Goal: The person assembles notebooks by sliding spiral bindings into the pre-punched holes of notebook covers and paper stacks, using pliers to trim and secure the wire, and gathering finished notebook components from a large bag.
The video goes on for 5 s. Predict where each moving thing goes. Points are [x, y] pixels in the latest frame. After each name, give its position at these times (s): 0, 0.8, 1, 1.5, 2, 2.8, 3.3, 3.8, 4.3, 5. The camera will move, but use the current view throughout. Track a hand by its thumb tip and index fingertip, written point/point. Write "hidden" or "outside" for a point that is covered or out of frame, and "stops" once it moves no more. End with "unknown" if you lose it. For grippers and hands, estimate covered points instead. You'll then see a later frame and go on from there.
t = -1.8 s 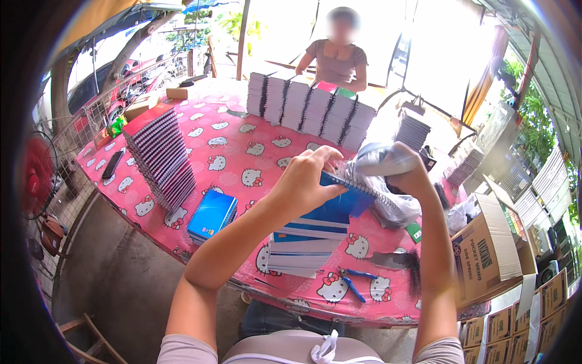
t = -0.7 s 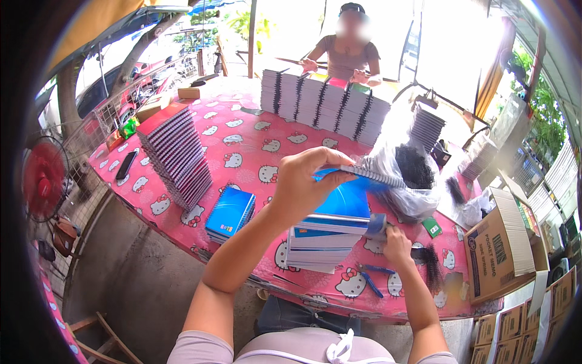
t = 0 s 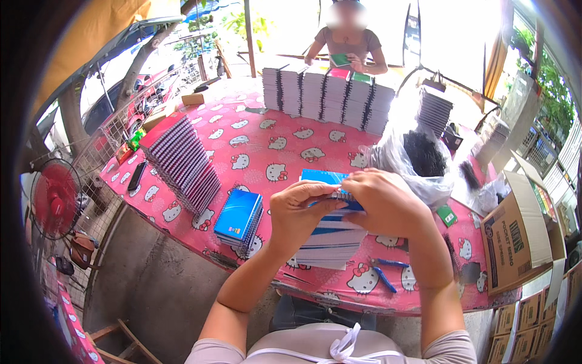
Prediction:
blue-handled pliers: [384, 270] [384, 264] [382, 255] [375, 273] [378, 280] stops
blue notebook: [338, 200] [363, 203] [370, 202] [252, 177] [240, 219] [240, 210] stops
blue notebook: [320, 179] [320, 179] [320, 179] [320, 179] [320, 179] [334, 193] [370, 199] [364, 203] [357, 200] [339, 208]
black spiral coil: [344, 193] [384, 212] [389, 209] [252, 166] hidden hidden hidden hidden hidden hidden
black spiral coil: hidden hidden hidden hidden hidden [439, 251] [402, 235] [417, 190] [403, 190] [403, 189]
left hand: [336, 202]/[333, 188] [359, 235]/[363, 229] [359, 235]/[365, 231] [214, 186]/[206, 175] [262, 193]/[268, 183] [345, 181]/[340, 175] [350, 194]/[356, 177] [364, 193]/[361, 171] [362, 190]/[354, 173] [373, 191]/[357, 176]
right hand: [357, 213]/[350, 186] [380, 272]/[390, 252] [376, 269]/[388, 244] [374, 280]/[382, 265] [445, 242]/[457, 238] [441, 235]/[446, 232] [379, 249]/[386, 197] [405, 192]/[405, 175] [392, 194]/[388, 183] [385, 185]/[391, 175]

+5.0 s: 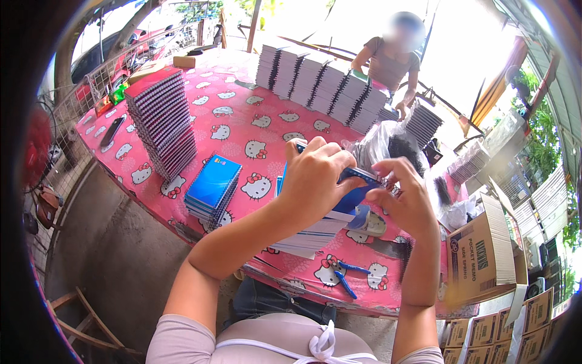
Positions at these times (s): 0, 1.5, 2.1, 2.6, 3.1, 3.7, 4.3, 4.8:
blue-strapped slide sandal: [367, 221] [367, 221] [367, 221] [387, 209] [383, 147] [348, 142] [368, 215] [368, 215]
blue-handled pliers: [344, 274] [344, 274] [344, 274] [344, 274] [344, 274] [344, 274] [341, 273] [337, 251]
blue notebook: [347, 189] [344, 188] [347, 188] [350, 191] [344, 185] [328, 179] [313, 191] [314, 193]
black spiral coil: [391, 187] [386, 183] [392, 189] [400, 203] [375, 181] [336, 163] [336, 200] [339, 200]
left hand: [361, 183]/[347, 165] [355, 182]/[352, 169] [350, 182]/[348, 166] [348, 180]/[343, 160] [339, 170]/[334, 150] [303, 164]/[300, 139] [324, 228]/[320, 222] [319, 233]/[322, 225]
right hand: [374, 179]/[381, 170] [369, 180]/[369, 170] [379, 181]/[372, 164] [379, 203]/[388, 195] [382, 174]/[380, 149] [363, 160]/[362, 135] [339, 282]/[350, 262] [335, 272]/[335, 246]

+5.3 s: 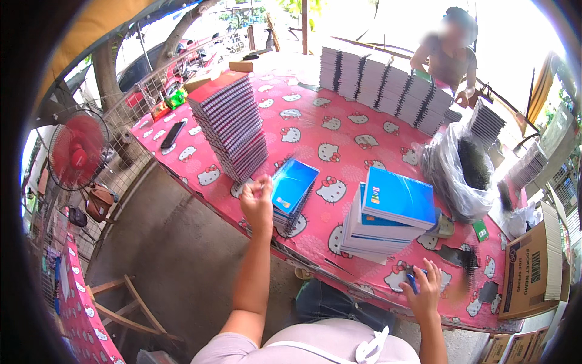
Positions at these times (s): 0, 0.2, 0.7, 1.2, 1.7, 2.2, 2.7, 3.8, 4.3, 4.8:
blue notebook: [399, 196] [399, 196] [399, 196] [399, 196] [395, 201] [420, 198] [423, 197] [425, 200] stops
black spiral coil: hidden hidden hidden hidden [466, 259] [466, 259] [471, 255] [464, 201] [462, 196] [457, 194]
left hand: [265, 178]/[261, 187] [263, 187]/[259, 188] [257, 191]/[265, 187] [242, 191]/[248, 183] [407, 186]/[403, 179] [426, 183]/[425, 174] [430, 183]/[426, 173] [439, 192]/[429, 179] [431, 193]/[430, 180] [433, 194]/[430, 180]
right hand: [405, 280]/[416, 265] [324, 274]/[330, 255] [320, 153]/[310, 164] [302, 267]/[305, 241] [461, 264]/[471, 266] [473, 260]/[477, 255] [483, 258]/[483, 254] [455, 202]/[458, 189] [451, 198]/[457, 182] [446, 187]/[451, 188]

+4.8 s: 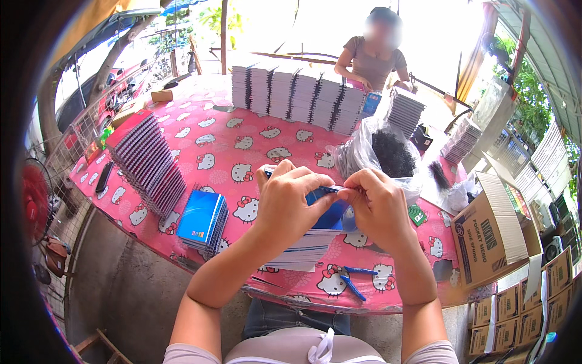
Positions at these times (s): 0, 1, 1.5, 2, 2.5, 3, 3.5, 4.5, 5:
blue-strapped slide sandal: [350, 221] [409, 161] [327, 157] [343, 162] [358, 224] stops
blue-handled pliers: [353, 278] [353, 278] [353, 278] [353, 278] [349, 280] [332, 260] [358, 264] [346, 274] [346, 274]
blue notebook: [323, 208] [321, 206] [300, 207] [292, 205] [295, 206] [302, 202] [196, 188] [209, 218] [196, 214]
black spiral coil: [359, 193] [358, 196] [332, 191] [314, 182] [320, 213] [326, 205] [223, 174] [226, 229] hidden
left hand: [333, 198]/[328, 185] [336, 198]/[324, 167] [290, 185]/[284, 162] [284, 188]/[280, 174] [315, 241]/[315, 230] [312, 243]/[318, 234] [210, 195]/[200, 187] [228, 182]/[230, 178] [298, 159]/[296, 155]
right hand: [344, 188]/[352, 188] [378, 182]/[372, 158] [354, 172]/[345, 145] [360, 180]/[363, 165] [348, 287]/[360, 266] [333, 272]/[340, 246] [350, 273]/[353, 259] [412, 252]/[426, 239] [411, 241]/[421, 230]

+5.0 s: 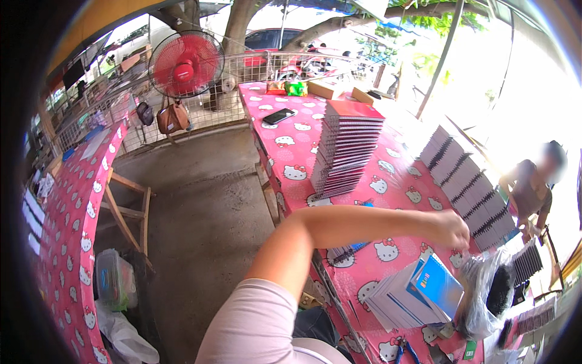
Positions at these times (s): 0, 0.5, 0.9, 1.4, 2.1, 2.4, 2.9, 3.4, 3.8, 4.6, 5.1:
blue-strapped slide sandal: [443, 328] [443, 328] [443, 328] [443, 328] [443, 328] [443, 328] [443, 328] [520, 304] [520, 304] [482, 262] [453, 317]
blue notebook: [439, 286] [447, 288] [478, 293] [472, 297] [471, 295] [468, 296] [463, 296] [461, 297] [461, 298] [451, 287] [449, 281]
black spiral coil: [457, 363] [474, 352] [492, 337] [452, 325] [484, 310] [482, 308] [479, 319] [481, 317] [487, 324] [465, 285] [463, 294]
left hand: [459, 248]/[457, 242] [462, 276]/[465, 273] [463, 285]/[468, 276] [466, 293]/[468, 282] [464, 293]/[470, 282] [464, 292]/[469, 282] [457, 294]/[464, 285] [465, 294]/[468, 275] [466, 294]/[472, 277] [441, 267]/[449, 248] [436, 319]/[449, 312]
right hand: outside/[456, 363] outside [476, 328]/[485, 316] [444, 331]/[475, 290] [474, 304]/[487, 293] [474, 299]/[482, 295] [480, 309]/[489, 297] [503, 320]/[516, 288] [492, 299]/[497, 289] [481, 276]/[490, 261] [393, 354]/[413, 348]

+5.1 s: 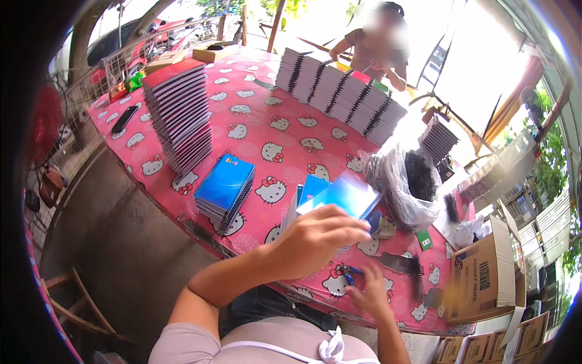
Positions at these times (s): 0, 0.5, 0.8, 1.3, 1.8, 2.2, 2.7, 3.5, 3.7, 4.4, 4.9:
blue-strapped slide sandal: [382, 226] [382, 226] [382, 226] [382, 226] [382, 226] [382, 226] [382, 226] [382, 226] [382, 226] [382, 226] [443, 199]
blue-handled pliers: [351, 275] [373, 261] [364, 274] [339, 275] [346, 278] stops
blue notebook: [344, 200] [342, 206] [340, 208] [230, 179] stops
blue notebook: [314, 188] [314, 188] [314, 188] [314, 188] [314, 188] [337, 203] [368, 215] [369, 219] [365, 219] [372, 220] [367, 217]
black spiral coil: [371, 206] [369, 214] [367, 218] hidden hidden hidden hidden hidden hidden hidden hidden
black spiral coil: hidden hidden hidden hidden [419, 265] [423, 257] [416, 218] [407, 217] [404, 217] [418, 231] [394, 217]
left hand: [356, 245]/[364, 233] [354, 243]/[357, 235] [350, 249]/[355, 242] [192, 182]/[190, 190] [270, 138]/[269, 123] [357, 194]/[354, 186] [381, 211]/[378, 198] [373, 210]/[372, 196] [370, 211]/[368, 197] [371, 211]/[370, 200] [372, 212]/[370, 185]
right hand: [350, 284]/[365, 268] [362, 276]/[380, 250] [379, 269]/[352, 273] [340, 287]/[355, 267] [417, 267]/[421, 269] [418, 253]/[422, 247] [405, 219]/[412, 204] [392, 217]/[401, 204] [388, 214]/[397, 202] [402, 205]/[405, 199] [418, 208]/[425, 193]

